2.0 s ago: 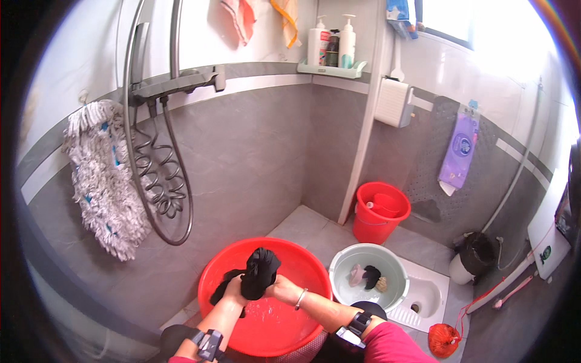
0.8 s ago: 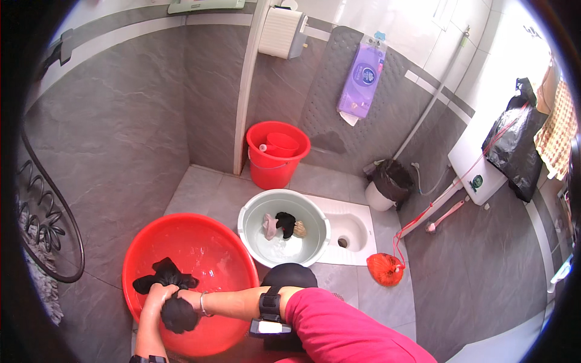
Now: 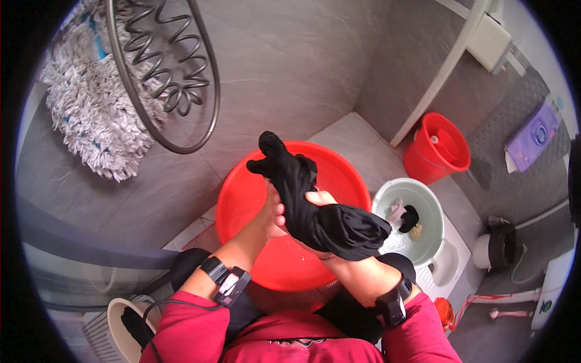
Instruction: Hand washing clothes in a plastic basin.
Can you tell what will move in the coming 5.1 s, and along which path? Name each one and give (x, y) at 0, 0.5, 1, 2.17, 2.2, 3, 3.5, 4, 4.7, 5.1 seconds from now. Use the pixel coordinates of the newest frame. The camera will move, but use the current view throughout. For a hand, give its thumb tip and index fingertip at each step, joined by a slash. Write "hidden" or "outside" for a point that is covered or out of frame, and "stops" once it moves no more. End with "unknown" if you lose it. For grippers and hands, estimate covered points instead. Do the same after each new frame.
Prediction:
black garment: (313, 213) (286, 197) (293, 208) (320, 218) (320, 218) (318, 234) (330, 253) (326, 245) (263, 224) (123, 315)
left hand: (265, 184)/(304, 184) (283, 160)/(290, 164) (290, 195)/(287, 194) (290, 171)/(292, 159) (292, 175)/(292, 161) (284, 199)/(320, 183) (316, 221)/(315, 212) (311, 217)/(309, 210) (225, 216)/(231, 209) (108, 306)/(105, 295)
right hand: (304, 192)/(270, 181) (280, 204)/(278, 215) (280, 219)/(287, 229) (277, 210)/(274, 209) (278, 209)/(276, 206) (310, 241)/(298, 237) (295, 249)/(291, 244) (282, 245)/(285, 239) (305, 192)/(302, 190) (308, 191)/(308, 188)

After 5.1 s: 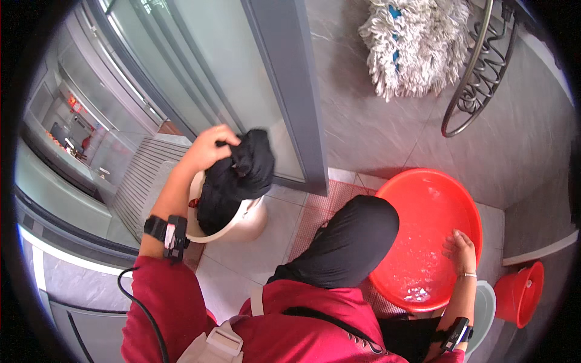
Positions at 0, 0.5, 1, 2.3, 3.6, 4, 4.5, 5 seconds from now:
black garment: (241, 171) (229, 186) stops
pale green plastic basin: (481, 313) (481, 313) (481, 313) (481, 313) (469, 318) (496, 292) (475, 250) (463, 240)
black socks: (462, 321) (462, 321) (462, 321) (457, 306) (421, 239) stops
pale pink socks: (462, 308) (462, 308) (462, 308) (458, 294) (392, 235) stops
left hand: (228, 151)/(236, 141) (335, 185)/(341, 173) (421, 247)/(427, 244) (394, 240)/(399, 232) (390, 237)/(400, 229) (386, 240)/(395, 230) (391, 238)/(401, 229) (392, 241)/(402, 232)
right hand: (457, 230)/(454, 228) (482, 243)/(479, 241) (483, 347)/(478, 353) (463, 305)/(468, 304) (449, 347)/(449, 345) (486, 339)/(487, 334) (486, 271)/(488, 280) (475, 272)/(477, 275)

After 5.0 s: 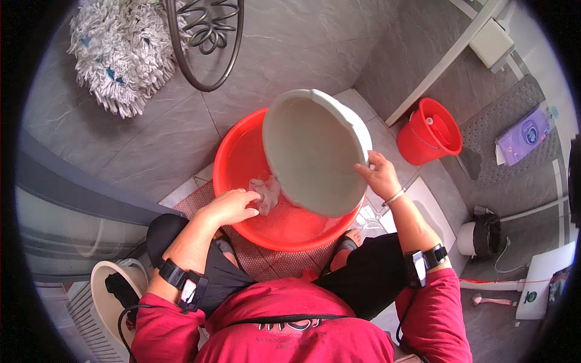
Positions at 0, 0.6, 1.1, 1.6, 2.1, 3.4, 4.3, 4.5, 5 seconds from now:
pale green plastic basin: (317, 152) (327, 130) (316, 135) (316, 125) (305, 135) (324, 138) (280, 154) (273, 154) (282, 152)
left hand: (254, 211)/(258, 195) (234, 154)/(231, 143) (229, 146)/(226, 138) (222, 138)/(226, 134) (224, 137)/(233, 134) (312, 164)/(303, 135) (213, 177)/(228, 151) (205, 166)/(220, 144) (211, 157)/(223, 140)
right hand: (360, 164)/(365, 163) (394, 168)/(382, 163) (370, 178)/(360, 173) (367, 180)/(357, 171) (360, 186)/(349, 178) (332, 206)/(339, 200) (382, 201)/(385, 200) (392, 200)/(393, 199) (389, 205)/(390, 203)

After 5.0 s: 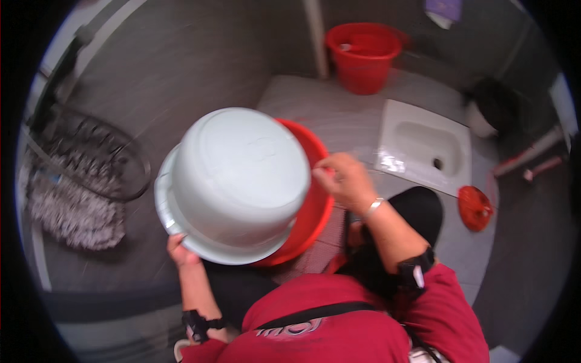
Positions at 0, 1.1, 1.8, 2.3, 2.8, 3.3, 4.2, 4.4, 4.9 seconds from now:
pale green plastic basin: (233, 185) (266, 153) (256, 178) (273, 150) (571, 202) hidden hidden hidden hidden
left hand: (178, 234)/(180, 215) (244, 145)/(245, 130) (259, 159)/(254, 144) (273, 119)/(265, 88) (251, 177)/(251, 168) (270, 193)/(273, 187) (295, 191)/(296, 187) (296, 191)/(296, 188) (293, 194)/(292, 192)
right hand: (320, 170)/(321, 167) (316, 129)/(318, 119) (273, 141)/(267, 137) (312, 80)/(297, 65) (543, 93)/(540, 91) unknown

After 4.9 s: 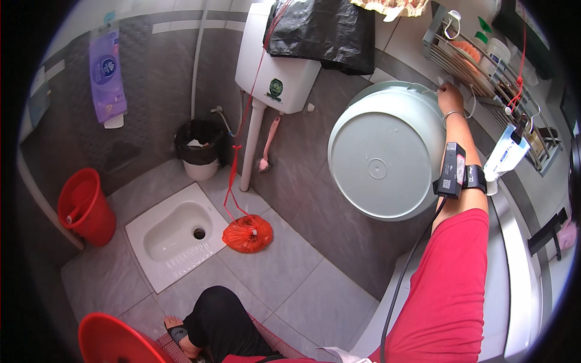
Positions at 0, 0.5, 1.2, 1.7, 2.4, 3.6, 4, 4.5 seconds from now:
pale green plastic basin: (387, 151) (389, 157) (323, 183) stops
left hand: (143, 362)/(141, 361) outside outside outside outside outside outside outside
right hand: (439, 86)/(440, 85) (440, 89)/(445, 82) (117, 277)/(98, 251) (142, 362)/(135, 354) outside/(150, 362) outside outside outside

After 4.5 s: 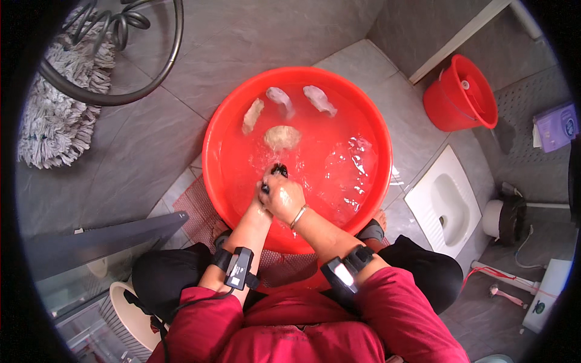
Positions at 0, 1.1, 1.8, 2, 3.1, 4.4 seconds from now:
black socks: (274, 178) (269, 176) (302, 180) (297, 197) (296, 182) hidden
left hand: (266, 168)/(281, 167) (261, 153)/(275, 152) (284, 177)/(279, 171) (277, 196)/(274, 191) (298, 151)/(301, 145) (277, 163)/(276, 152)
right hand: (260, 185)/(269, 180) (246, 200)/(253, 190) (320, 168)/(323, 166) (313, 192)/(317, 191) (310, 165)/(287, 156) (257, 200)/(262, 187)

